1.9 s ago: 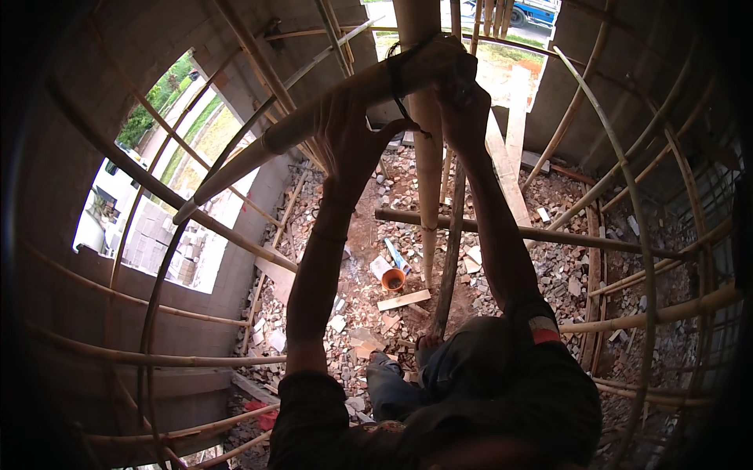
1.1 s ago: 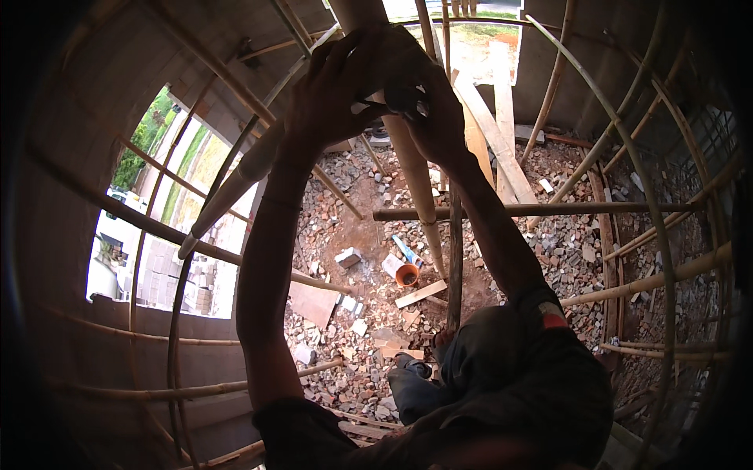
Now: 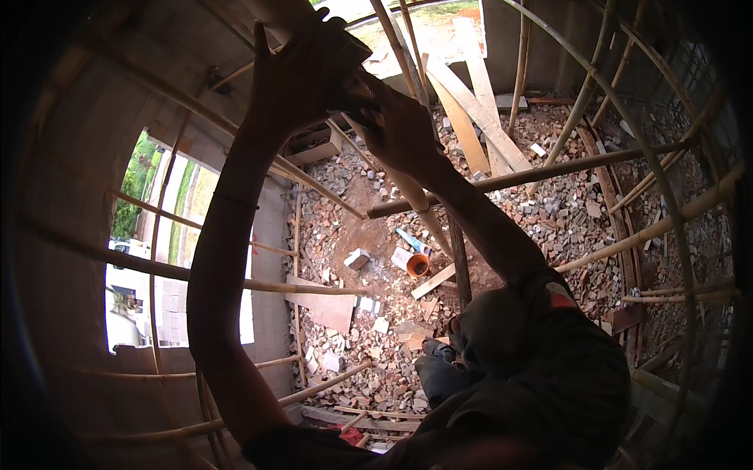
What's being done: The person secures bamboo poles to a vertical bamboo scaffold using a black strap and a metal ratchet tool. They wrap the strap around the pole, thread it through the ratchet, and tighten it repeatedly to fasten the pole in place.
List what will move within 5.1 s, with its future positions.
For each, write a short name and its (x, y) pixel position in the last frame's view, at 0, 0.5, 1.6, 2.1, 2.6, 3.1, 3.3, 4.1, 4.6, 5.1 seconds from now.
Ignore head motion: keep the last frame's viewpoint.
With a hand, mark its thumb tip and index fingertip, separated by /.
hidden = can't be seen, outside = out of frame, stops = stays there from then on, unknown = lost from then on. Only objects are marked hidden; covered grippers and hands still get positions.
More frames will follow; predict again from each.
black metal pincers: (362, 106) (401, 55) (423, 81) (386, 90) (424, 101) (419, 70) (416, 47) (404, 74) (414, 75) (515, 224)
thick bamboo pole: (237, 176) (229, 177) (230, 185) (230, 187) (229, 190) (240, 177) (244, 170) (256, 168) (247, 177) (243, 178)
left hand: (357, 96)/(360, 46) (353, 66)/(355, 15) (358, 66)/(357, 6) (357, 66)/(351, 13) (359, 69)/(357, 14) (361, 69)/(357, 13) (356, 62)/outside (359, 65)/outside (359, 74)/(336, 6) (361, 76)/(341, 18)
right hand: (352, 117)/(357, 76) (409, 74)/(386, 53) (381, 21)/(378, 55) (369, 35)/(373, 45) (383, 44)/(380, 52) (385, 58)/(388, 28) (381, 59)/(387, 43) (382, 69)/(385, 57) (407, 79)/(391, 53) (504, 227)/(481, 211)

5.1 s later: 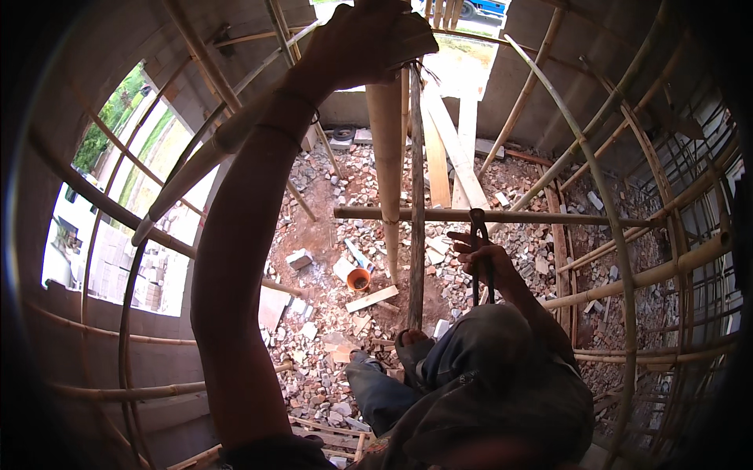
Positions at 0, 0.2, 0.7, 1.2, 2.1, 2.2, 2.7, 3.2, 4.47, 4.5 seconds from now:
black metal pincers: (481, 253) (487, 262) (487, 197) (442, 124) (452, 104) (452, 103) (448, 109) (436, 91) (459, 95) (458, 95)
thick bamboo pole: (241, 125) (242, 126) (229, 125) (230, 118) (226, 121) (228, 120) (225, 120) (226, 127) (239, 131) (238, 131)
right hand: (472, 252)/(450, 233) (479, 266)/(460, 255) (488, 227)/(463, 200) (454, 139)/(418, 122) (458, 108)/(436, 118) (456, 108)/(432, 119) (435, 114)/(445, 130) (442, 102)/(454, 103) (464, 104)/(472, 96) (464, 106)/(471, 97)

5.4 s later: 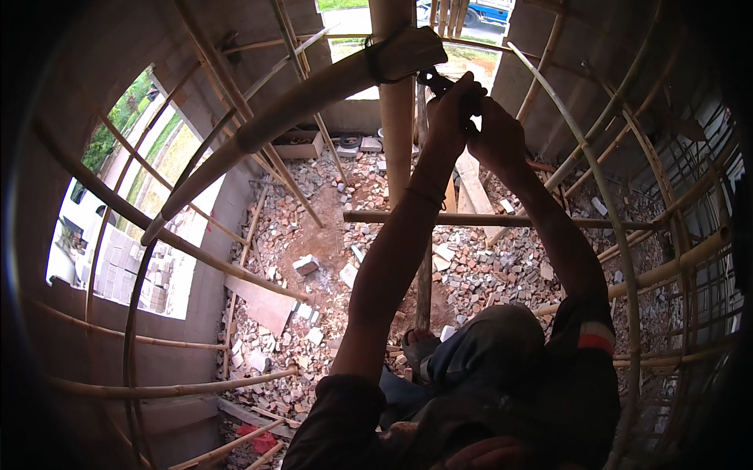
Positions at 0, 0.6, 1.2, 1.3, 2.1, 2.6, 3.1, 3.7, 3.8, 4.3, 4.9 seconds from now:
black metal pincers: (454, 101) (458, 93) (458, 125) (458, 115) (460, 106) (466, 121) (446, 123) (456, 98) (455, 96) (427, 110) (408, 113)
thick bamboo pole: (288, 110) (288, 110) (288, 110) (288, 110) (288, 110) (288, 110) (288, 110) (285, 117) (284, 117) (298, 105) (306, 97)
black binding strap: (375, 63) (385, 59) (377, 65) (377, 66) (381, 61) (385, 65) (374, 68) (371, 69) (369, 68) (351, 66) (334, 70)
left hand: (473, 84)/(472, 87) (464, 72)/(465, 87) (456, 92)/(460, 100) (454, 109)/(454, 103) (462, 78)/(455, 83) (470, 76)/(456, 95) (461, 104)/(453, 83) (263, 125)/(295, 116) (287, 115)/(315, 110) (261, 103)/(289, 88) (278, 111)/(285, 95)
right hand: (466, 119)/(474, 107) (470, 138)/(482, 115) (460, 160)/(460, 167) (465, 151)/(471, 147) (481, 139)/(490, 123) (481, 164)/(469, 146) (453, 168)/(455, 178) (483, 124)/(486, 118) (478, 120)/(482, 116) (434, 141)/(442, 144) (406, 133)/(409, 132)

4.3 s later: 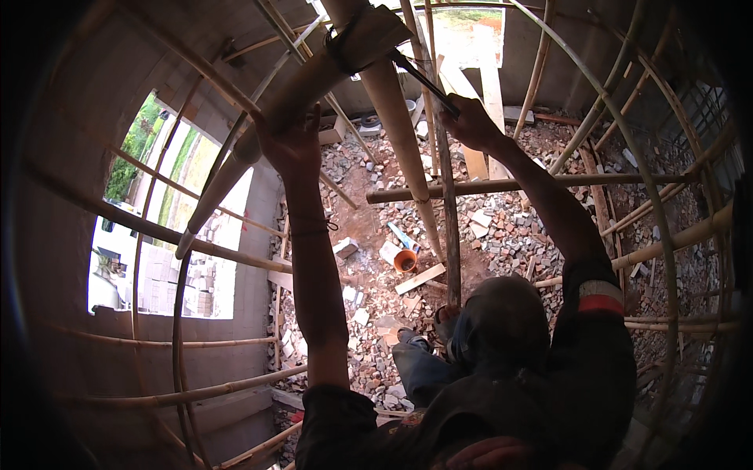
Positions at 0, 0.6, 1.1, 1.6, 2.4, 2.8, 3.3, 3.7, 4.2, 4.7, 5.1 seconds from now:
black metal pincers: (426, 82) (408, 88) (438, 84) (447, 98) (460, 71) (448, 83) (450, 98) (452, 90) (461, 81) (456, 81) (436, 98)
black binding strap: (339, 54) (323, 62) (335, 53) (331, 52) (334, 54) (348, 51) (351, 52) (349, 55) (349, 52) (354, 56) (357, 56)
left hand: (253, 114)/(279, 91) (271, 117)/(276, 99) (450, 77)/(447, 81) (448, 76)/(446, 76) (443, 49)/(449, 42) (445, 58)/(453, 71) (458, 69)/(459, 83) (458, 70)/(457, 92) (478, 86)/(480, 70) (468, 64)/(469, 77) (451, 100)/(451, 98)
right hand: (440, 113)/(449, 114) (410, 110)/(413, 108) (467, 122)/(477, 112) (476, 141)/(454, 142) (492, 100)/(502, 99) (470, 116)/(476, 105) (481, 148)/(477, 148) (479, 154)/(490, 157) (503, 132)/(522, 135) (481, 133)/(497, 143) (445, 146)/(456, 150)

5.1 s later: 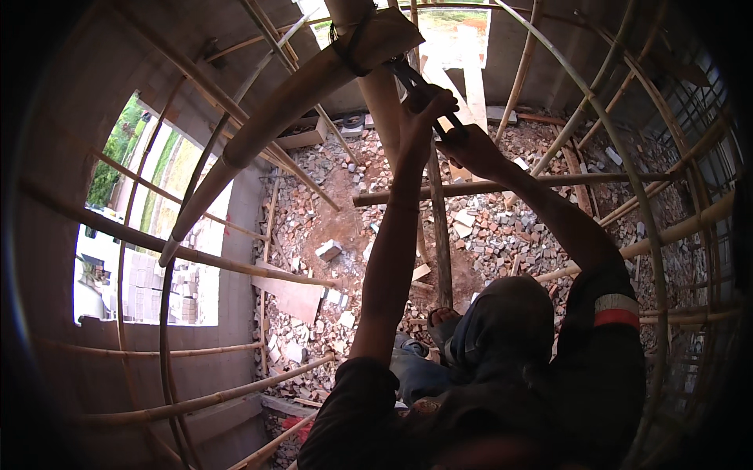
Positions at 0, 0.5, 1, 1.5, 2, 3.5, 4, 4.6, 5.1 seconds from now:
black metal pincers: (428, 99) (442, 93) (420, 117) (409, 119) (401, 135) (428, 113) (444, 73) (413, 86) (431, 105)
thick bamboo pole: (266, 125) (262, 130) (263, 131) (236, 111) (229, 116) (226, 102) (220, 100) (229, 105) (231, 104)
black binding strap: (348, 55) (381, 37) (340, 69) (354, 55) (335, 68) (337, 52) (343, 55) (320, 64) (324, 61)
left hand: (444, 101)/(443, 100) (210, 173)/(224, 153) (199, 175)/(206, 167) (163, 142)/(167, 141) (145, 150)/(152, 144) (148, 143)/(153, 135) (149, 137)/(150, 132) (139, 158)/(140, 150) (142, 148)/(147, 140)
right hand: (436, 147)/(446, 152) (445, 140)/(455, 154) (427, 161)/(437, 174) (407, 167)/(413, 177) (405, 185)/(401, 191) (438, 156)/(446, 164) (470, 88)/(472, 84) (415, 94)/(413, 85) (448, 129)/(454, 119)

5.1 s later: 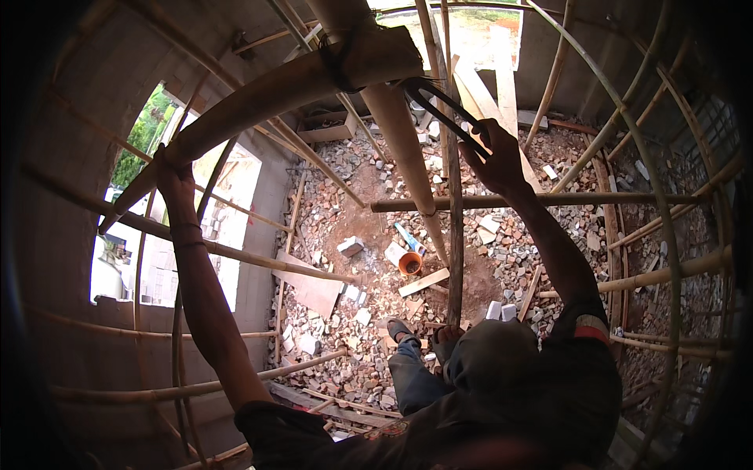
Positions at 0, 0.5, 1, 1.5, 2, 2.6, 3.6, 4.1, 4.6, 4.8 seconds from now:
black metal pincers: (449, 115) (442, 129) (431, 145) (420, 154) (449, 130) (447, 95) (388, 142) (380, 130) hidden hidden
thick bamboo pole: (247, 106) (247, 108) (242, 120) (243, 124) (233, 101) (238, 99) (210, 109) (189, 118) (216, 91) (227, 102)
black binding strap: (337, 66) (330, 67) (327, 76) (335, 80) hidden hidden (286, 60) (265, 68) (289, 46) (299, 50)
left hand: (158, 149)/(163, 140) (157, 150)/(163, 142) (155, 162)/(161, 153) (151, 162)/(158, 156) (163, 136)/(170, 131) (176, 142)/(173, 134) (140, 163)/(156, 148) (143, 181)/(157, 169) (167, 158)/(172, 151) (169, 159)/(180, 150)
right hand: (467, 141)/(474, 131) (457, 169)/(467, 157) (477, 186)/(441, 189) (418, 217)/(412, 215) (447, 189)/(446, 196) (463, 138)/(467, 133) (401, 190)/(395, 193) (405, 171)/(412, 178) (429, 124)/(437, 119) (439, 120)/(445, 111)

